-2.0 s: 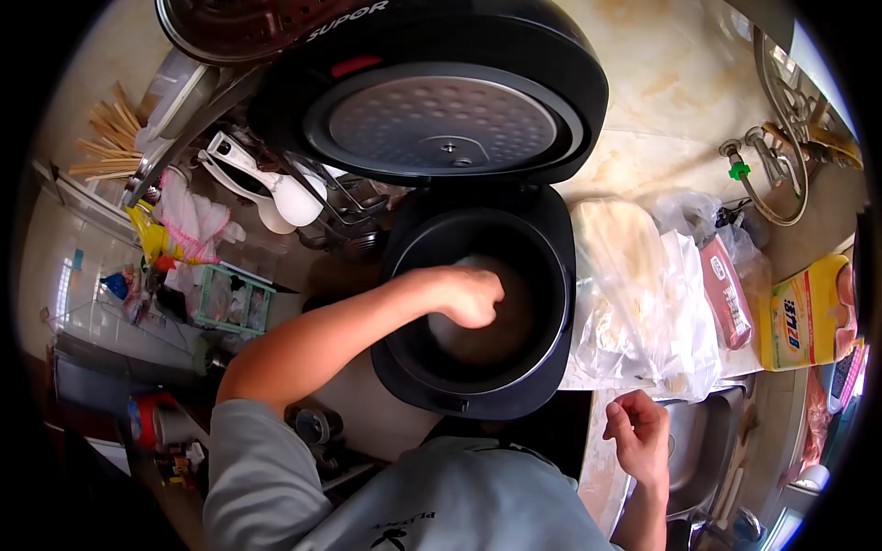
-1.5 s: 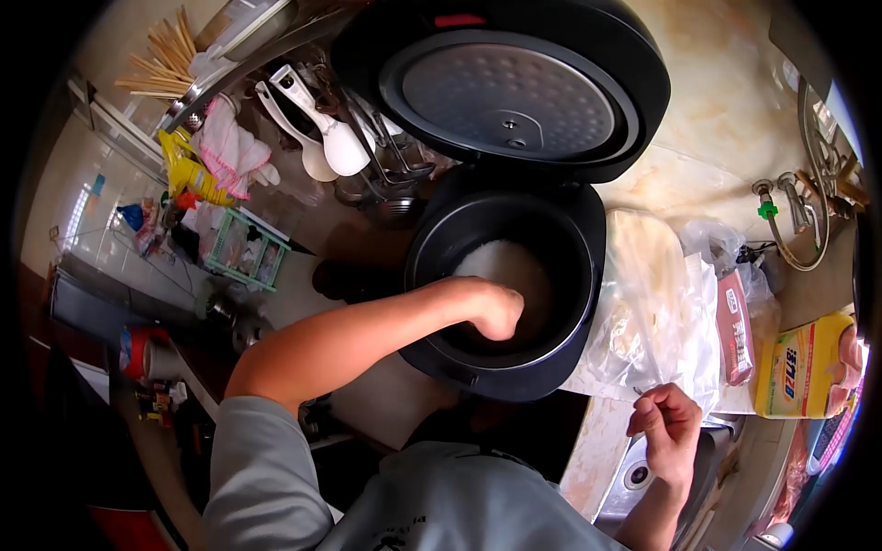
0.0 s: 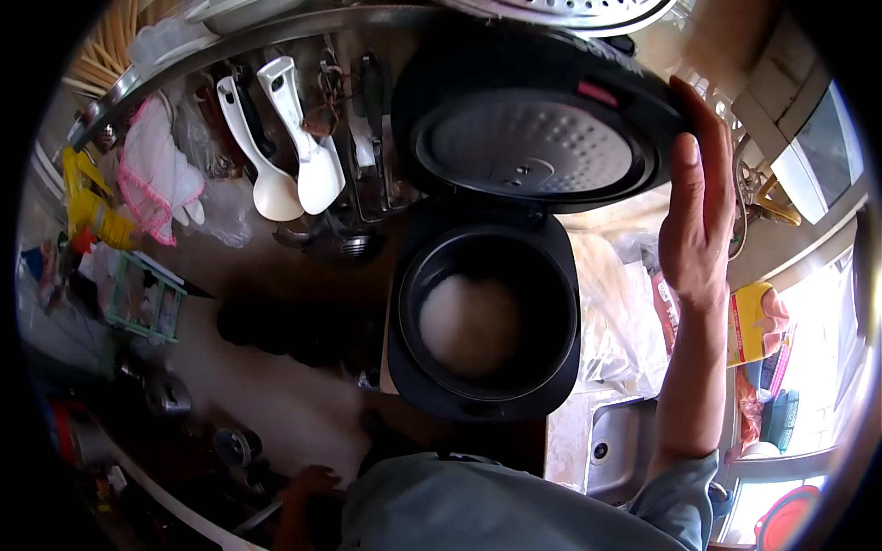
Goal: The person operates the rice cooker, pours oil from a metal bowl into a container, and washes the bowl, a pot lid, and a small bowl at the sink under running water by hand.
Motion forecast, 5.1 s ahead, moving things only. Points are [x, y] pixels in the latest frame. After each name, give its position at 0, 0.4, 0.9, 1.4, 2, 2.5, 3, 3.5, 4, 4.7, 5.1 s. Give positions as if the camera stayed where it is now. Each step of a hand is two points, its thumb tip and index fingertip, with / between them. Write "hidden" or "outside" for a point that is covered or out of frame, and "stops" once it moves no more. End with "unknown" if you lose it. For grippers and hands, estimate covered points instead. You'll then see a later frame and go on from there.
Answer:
black rice cooker lid: [537, 121] [504, 291] [493, 306] stops
round steel steamer plate with radial ribs: [565, 11] [565, 11] [520, 247] [538, 267] [551, 277] outside outside stops
black power plug with cord: hidden hidden hidden hidden hidden hidden hidden hidden hidden [672, 256] [740, 260]
left hand: [335, 495]/[337, 480] [330, 424]/[327, 414] [480, 360]/[508, 274] [395, 275]/[420, 267] [505, 3]/outside unknown
right hand: [687, 137]/[682, 86] [557, 405]/[572, 351] [520, 425]/[533, 388] [600, 375]/[644, 303] [614, 344]/[600, 328] unknown

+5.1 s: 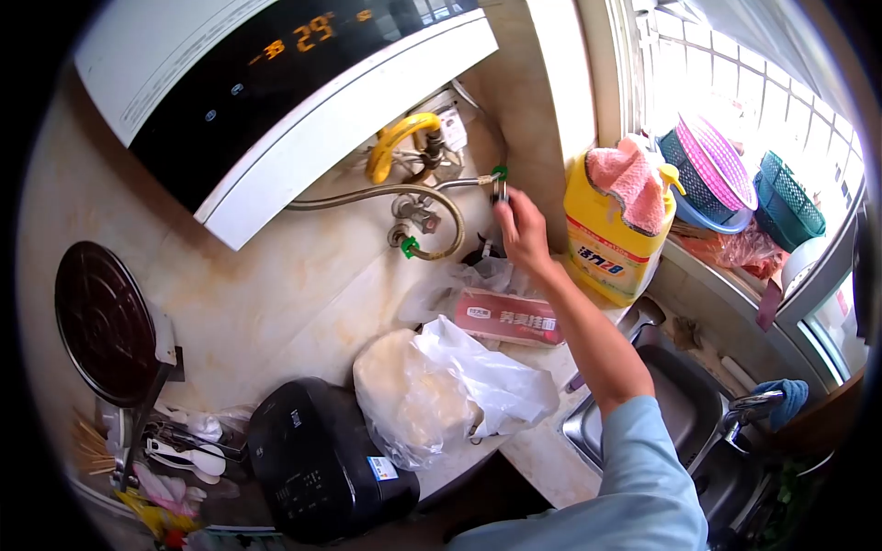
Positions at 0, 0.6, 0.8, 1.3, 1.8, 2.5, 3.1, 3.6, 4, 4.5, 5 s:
black power plug with cord: [500, 197] [473, 114] [468, 115] [467, 116] hidden hidden hidden hidden hidden hidden hidden
left hand: [353, 501]/[347, 494] [360, 379]/[356, 368] [362, 368]/[359, 358] [343, 420]/[344, 413] [384, 525]/[387, 525] outside outside outside outside outside outside
right hand: [497, 207]/[499, 192] [474, 109]/[466, 124] [474, 110]/[470, 122] [464, 108]/[467, 124] [479, 116]/[486, 123] [352, 514]/[344, 498] [283, 529]/[272, 523] [280, 531]/[272, 526] [280, 530]/[274, 525] [279, 522]/[272, 521] [321, 527]/[319, 528]

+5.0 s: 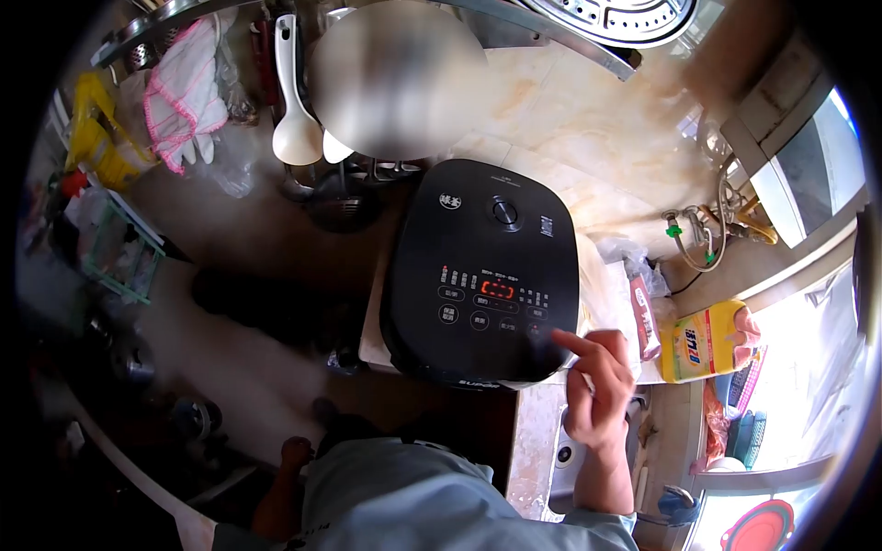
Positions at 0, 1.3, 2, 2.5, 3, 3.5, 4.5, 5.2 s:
translucent plastic dome lid: hidden outside outside outside outside [187, 537] stops
left hand: [311, 443]/[309, 443] [241, 476]/[250, 478] outside outside outside outside outside outside
right hand: [573, 373]/[575, 373] [146, 442]/[152, 442] [193, 543]/[199, 545] outside outside outside outside outside

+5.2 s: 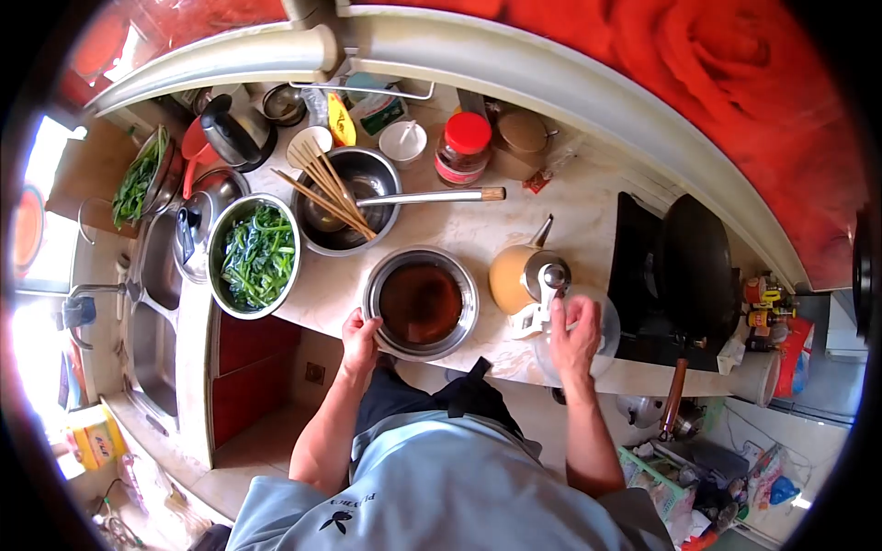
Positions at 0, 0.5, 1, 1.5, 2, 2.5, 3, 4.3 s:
shallow stainless steel bowl: [420, 304] [419, 303] [425, 303] [450, 291] [487, 274] [500, 269] [520, 268] [534, 266]
left hand: [379, 319]/[374, 317] [375, 313]/[368, 321] [380, 322]/[379, 314] [381, 319]/[380, 306] [402, 293]/[402, 285] [414, 282]/[418, 269] [434, 276]/[443, 261] [451, 266]/[459, 257]
right hand: [554, 306]/[571, 302] [553, 306]/[574, 294] [536, 356]/[552, 350] [529, 330]/[527, 325] [520, 338]/[520, 333] [521, 339]/[524, 328] [528, 338]/[532, 328] [524, 342]/[536, 322]

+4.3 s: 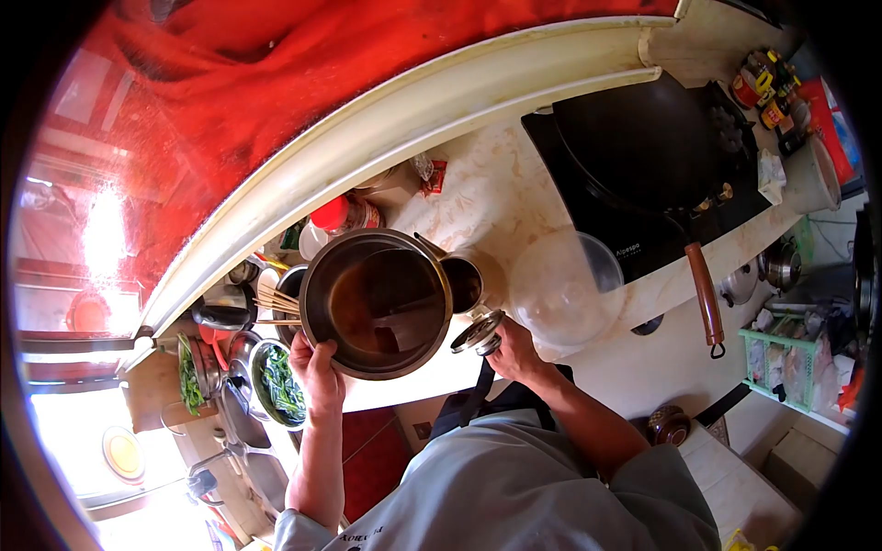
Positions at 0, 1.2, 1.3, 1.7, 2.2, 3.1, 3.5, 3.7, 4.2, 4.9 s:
shallow stainless steel bowl: [376, 304] [376, 298] [376, 297] [378, 295] [377, 293] [379, 289] stops
left hand: [329, 342]/[324, 335] [328, 335]/[323, 331] [328, 335]/[323, 332] [329, 332]/[320, 335] [327, 328]/[317, 335] [327, 323]/[319, 333] stops

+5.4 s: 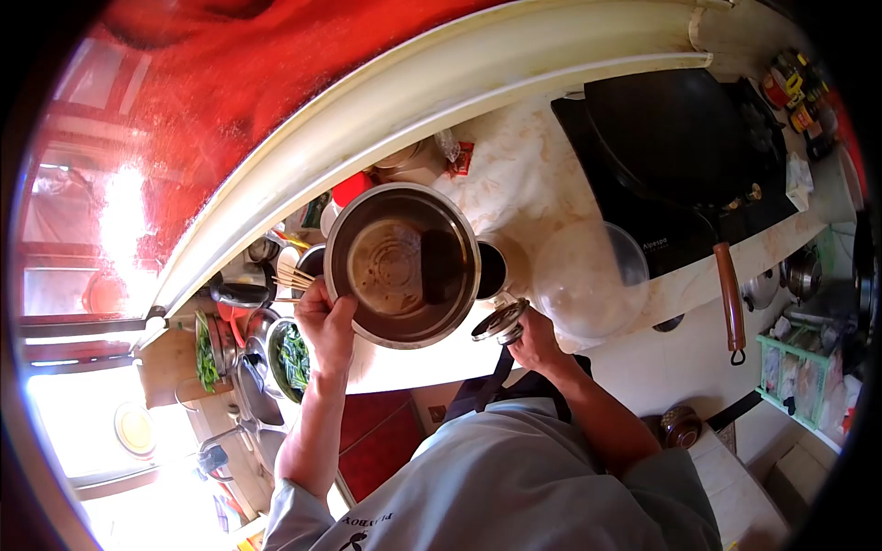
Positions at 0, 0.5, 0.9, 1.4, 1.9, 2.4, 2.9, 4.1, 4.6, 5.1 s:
shallow stainless steel bowl: [402, 264] [402, 264] [406, 262] [407, 261] [415, 261] [425, 260] [431, 261] [454, 262] [453, 262] [443, 261]
left hand: [348, 295]/[339, 308] [350, 294]/[341, 308] [353, 295]/[343, 309] [357, 293]/[346, 310] [365, 292]/[355, 311] [379, 289]/[364, 315] [386, 297]/[375, 318] [412, 314]/[407, 338] [408, 319]/[406, 337] [401, 317]/[398, 340]

